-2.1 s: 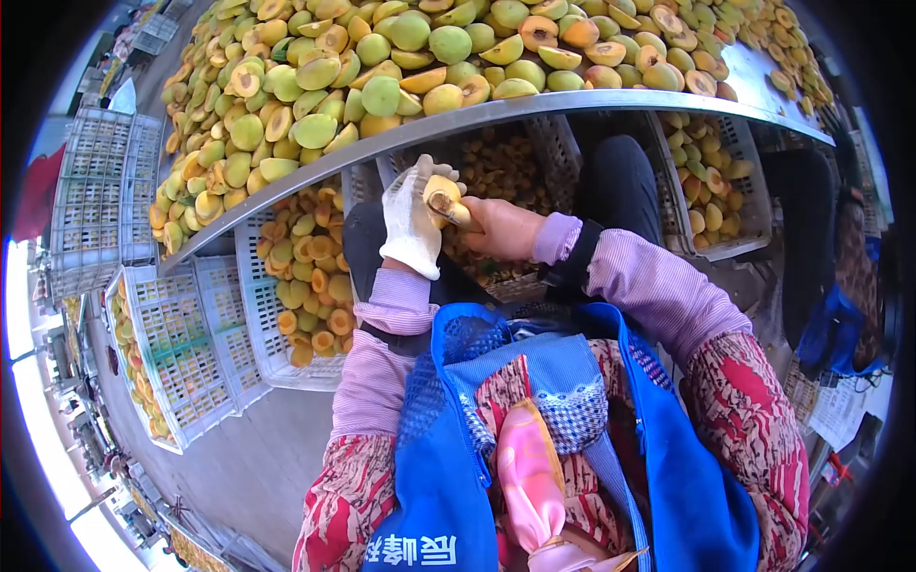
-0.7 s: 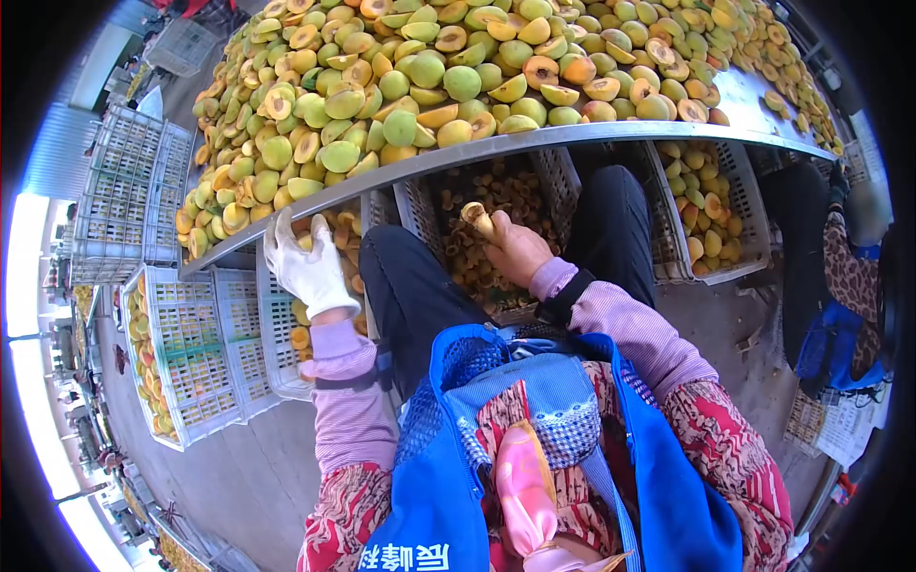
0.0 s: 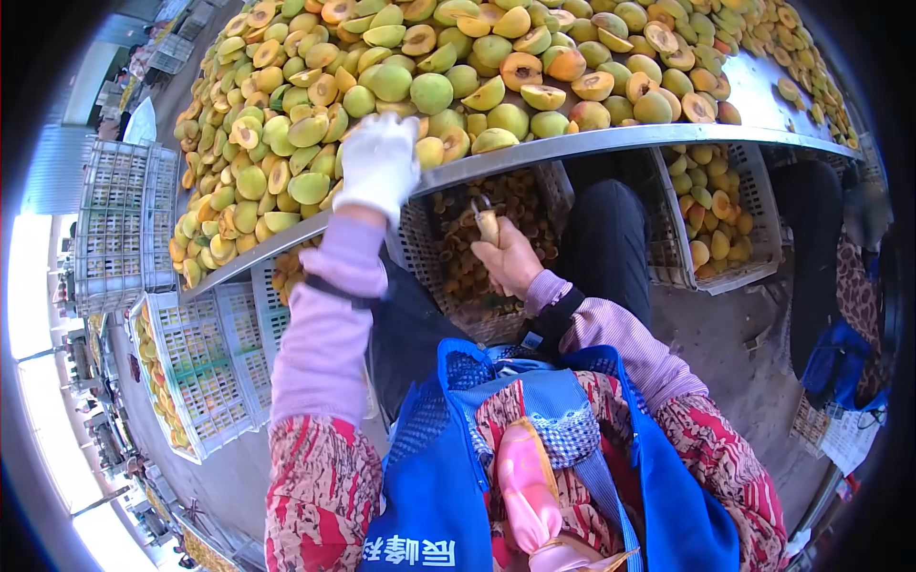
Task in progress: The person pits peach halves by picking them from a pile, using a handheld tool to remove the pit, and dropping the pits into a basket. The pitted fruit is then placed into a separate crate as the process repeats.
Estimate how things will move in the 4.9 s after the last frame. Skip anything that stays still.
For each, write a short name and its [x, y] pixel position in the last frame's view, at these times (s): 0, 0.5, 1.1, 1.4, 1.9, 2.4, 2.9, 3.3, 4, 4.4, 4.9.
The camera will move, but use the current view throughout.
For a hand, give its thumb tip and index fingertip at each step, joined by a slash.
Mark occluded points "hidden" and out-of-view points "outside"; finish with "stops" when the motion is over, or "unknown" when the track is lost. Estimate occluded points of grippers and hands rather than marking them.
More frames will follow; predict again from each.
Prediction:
wooden-handled pitting tool: [487, 225] [497, 191] [435, 259] [429, 257] [438, 271] [453, 288] [465, 296] [460, 272] [427, 229] [425, 222] [430, 263]
orange-yellow peach half: [445, 124] [450, 177] [408, 245] [415, 241] [428, 254] [444, 266] hidden hidden hidden hidden hidden
green peach half: [364, 157] [364, 157] [364, 157] [364, 157] [364, 157] [364, 157] [364, 157] [364, 139] [413, 256] [421, 253] [410, 250]
left hand: [413, 154]/[413, 138] [412, 187]/[440, 167] [358, 241]/[399, 218] [373, 232]/[404, 217] [399, 231]/[422, 229] [420, 250]/[453, 247] [287, 246]/[263, 240] [377, 143]/[354, 121] [373, 237]/[406, 226] [387, 231]/[408, 218] [377, 232]/[407, 225]
right hand: [476, 245]/[484, 229] [481, 202]/[476, 212] [429, 281]/[442, 265] [422, 277]/[438, 261] [433, 297]/[439, 278] [459, 309]/[473, 308] [476, 314]/[482, 297] [461, 293]/[469, 276] [428, 255]/[437, 234] [425, 252]/[422, 227] [427, 287]/[442, 266]

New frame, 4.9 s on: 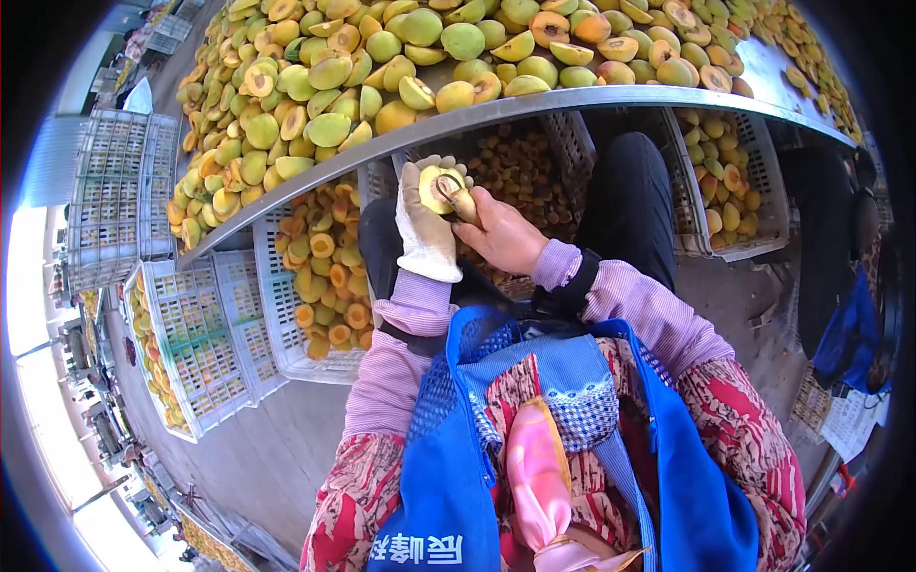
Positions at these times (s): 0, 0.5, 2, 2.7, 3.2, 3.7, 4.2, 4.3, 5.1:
wooden-handled pitting tool: [461, 202] [459, 198] [470, 222] [465, 211] [475, 217] [480, 210] [496, 197] [500, 194] [487, 150]
green peach half: [439, 189] [440, 184] [460, 199] [454, 195] [343, 198] hidden hidden hidden hidden
yellow-green peach half: [417, 93] [417, 93] [417, 93] [417, 93] [417, 93] [417, 93] [417, 93] [417, 93] [441, 152]
left hand: [406, 167]/[437, 163] [410, 165]/[433, 159] [445, 174]/[462, 176] [438, 167]/[446, 166] [347, 172]/[343, 169] [474, 193]/[477, 182] [489, 177]/[484, 186] [489, 175]/[473, 187] [438, 145]/[433, 127]
right hand: [457, 227]/[472, 207] [460, 225]/[467, 207] [475, 263]/[473, 251] [482, 231]/[480, 214] [488, 239]/[494, 223] [496, 228]/[499, 212] [515, 212]/[514, 198] [520, 209]/[520, 195] [474, 181]/[481, 164]

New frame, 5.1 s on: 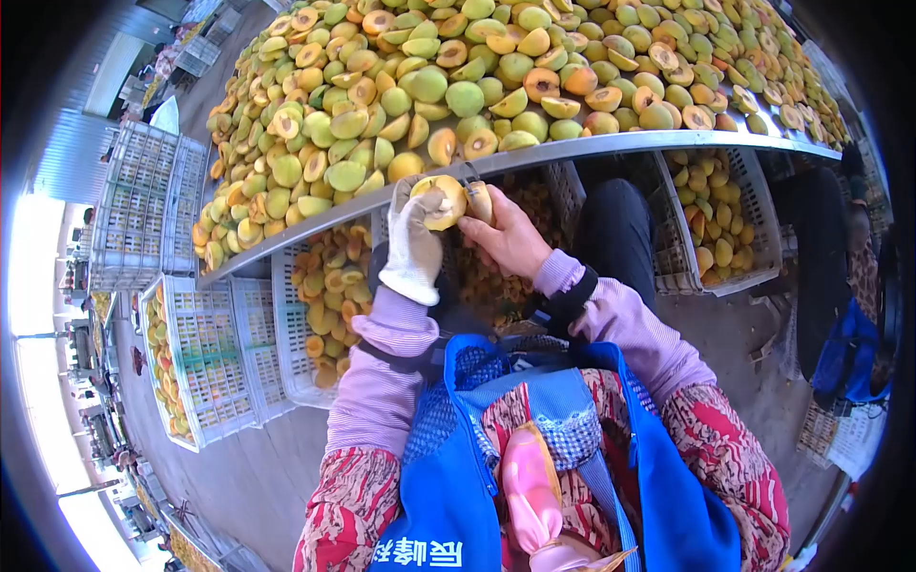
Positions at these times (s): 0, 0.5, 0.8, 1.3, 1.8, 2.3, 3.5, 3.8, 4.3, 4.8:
wooden-handled pitting tool: [478, 200] [456, 231] [465, 205] [461, 240] [460, 238] [458, 238] [468, 267] [468, 254] [486, 266] [481, 239]
yellow-green peach half: [439, 202] [436, 224] [445, 232] [443, 224] [443, 226] [439, 225] [459, 245] [453, 239] [424, 234] hidden
left hand: [436, 195]/[434, 180] [405, 210]/[428, 200] [415, 210]/[442, 204] [407, 201]/[440, 201] [407, 205]/[441, 203] [401, 206]/[438, 205] [452, 221]/[466, 229] [431, 206]/[450, 215] [384, 210]/[405, 208] [454, 229]/[452, 211]
right hand: [465, 228]/[474, 212] [447, 249]/[459, 229] [458, 229]/[469, 208] [458, 269]/[464, 254] [460, 263]/[470, 229] [464, 261]/[467, 237] [474, 303]/[478, 291] [480, 276]/[480, 261] [494, 296]/[495, 277] [484, 259]/[493, 242]

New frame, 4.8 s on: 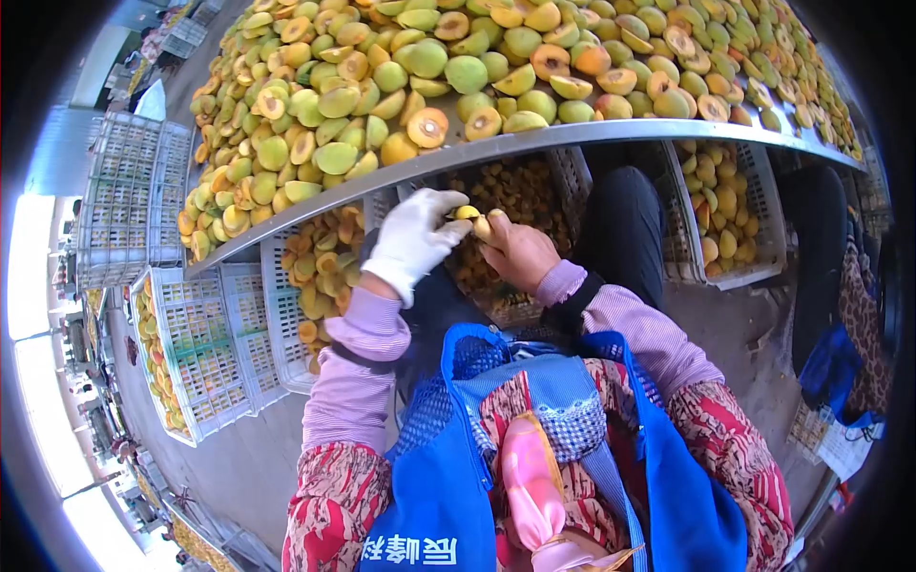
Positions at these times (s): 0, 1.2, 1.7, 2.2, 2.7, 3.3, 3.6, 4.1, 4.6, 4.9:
wooden-handled pitting tool: [484, 227] [477, 237] [455, 232] [455, 236] [470, 251] [485, 254] [492, 258] [475, 252] [468, 256] [484, 240]
orange-fleshed peach half: [426, 127] [422, 203] [435, 220] [436, 220] [453, 234] [472, 235] [476, 240] [457, 240] [350, 257] hidden
left hand: [455, 218]/[453, 198] [413, 187]/[422, 178] [390, 202]/[436, 194] [399, 193]/[438, 200] [433, 193]/[460, 212] [456, 200]/[478, 216] [459, 201]/[481, 221] [421, 208]/[455, 217] [338, 234]/[334, 230] [395, 139]/[373, 130]
right hand: [487, 249]/[496, 231] [466, 260]/[480, 245] [449, 254]/[467, 239] [461, 259]/[462, 239] [479, 286]/[470, 278] [485, 280]/[495, 276] [498, 282]/[500, 281] [489, 269]/[483, 249] [476, 285]/[478, 263] [497, 264]/[501, 245]

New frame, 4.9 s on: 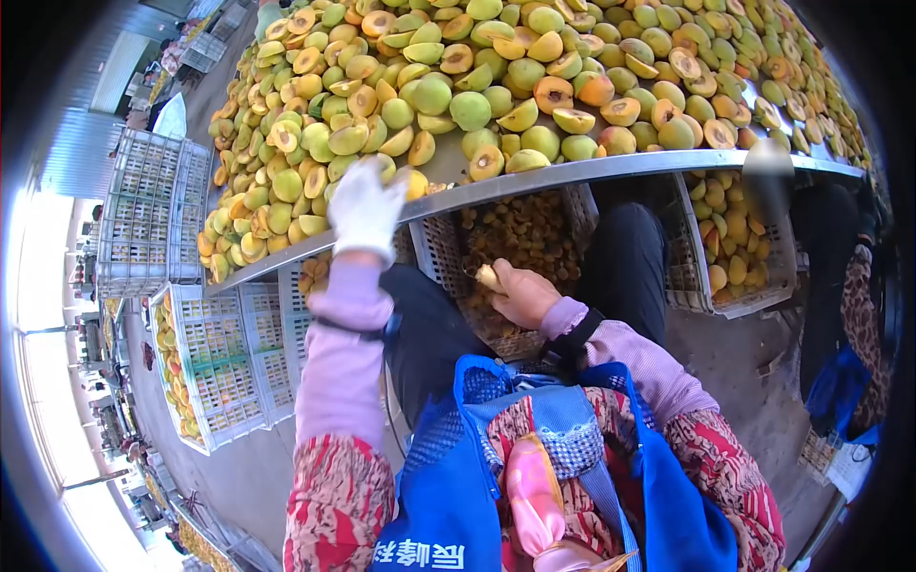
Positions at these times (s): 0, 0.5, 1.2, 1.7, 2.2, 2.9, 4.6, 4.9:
wooden-handled pitting tool: [488, 277] [513, 215] [470, 270] [469, 274] [503, 258] [479, 276] [492, 309] [492, 290]
yellow peach half: [421, 149] [471, 221] [446, 259] [452, 260] [475, 259] [460, 262] hidden hidden
left hand: [401, 181]/[379, 171] [448, 236]/[466, 213] [409, 242]/[451, 233] [418, 232]/[456, 239] [460, 242]/[474, 240] [438, 242]/[458, 240] [337, 258]/[335, 256] [409, 184]/[401, 170]
right hand: [499, 300]/[504, 282] [502, 227]/[495, 242] [466, 293]/[480, 273] [472, 299]/[476, 282] [485, 281]/[494, 276] [474, 295]/[489, 277] [495, 332]/[501, 320] [495, 313]/[503, 296]

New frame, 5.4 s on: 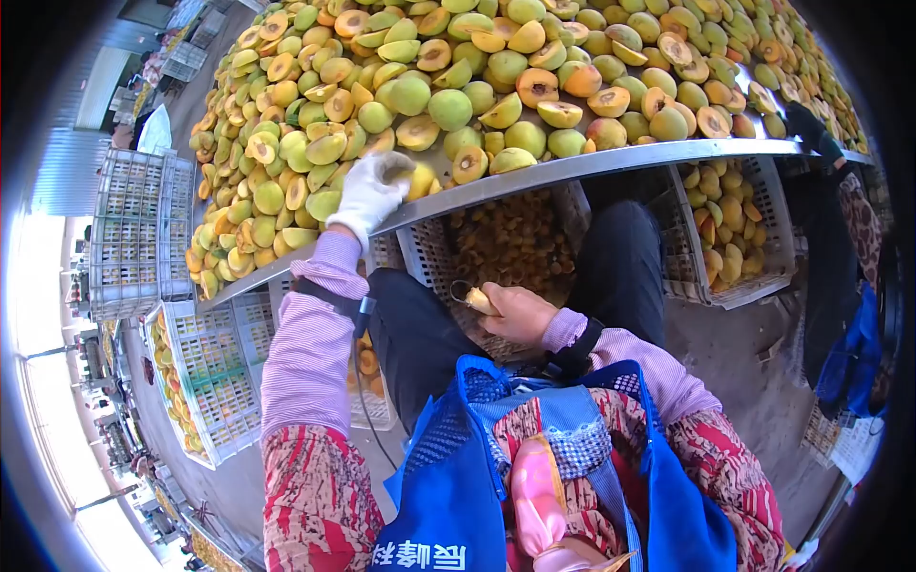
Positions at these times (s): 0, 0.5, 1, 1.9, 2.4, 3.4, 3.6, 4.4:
wooden-handled pitting tool: [478, 300] [478, 278] [457, 280] [471, 268] [489, 255] [460, 281] [472, 278] [470, 287]
orange peach half: [415, 180] [416, 153] [433, 262] [454, 264] [458, 260] [443, 266] [456, 270] [459, 274]
left hand: [411, 192]/[403, 172] [422, 149]/[398, 139] [392, 246]/[431, 239] [435, 238]/[454, 237] [430, 251]/[451, 241] [412, 249]/[430, 245] [435, 244]/[445, 241] [444, 249]/[453, 246]
right hand: [483, 321]/[492, 301] [473, 303]/[484, 291] [451, 301]/[465, 284] [463, 290]/[472, 280] [477, 270]/[492, 257] [453, 305]/[462, 291] [475, 300]/[472, 285] [478, 309]/[478, 289]

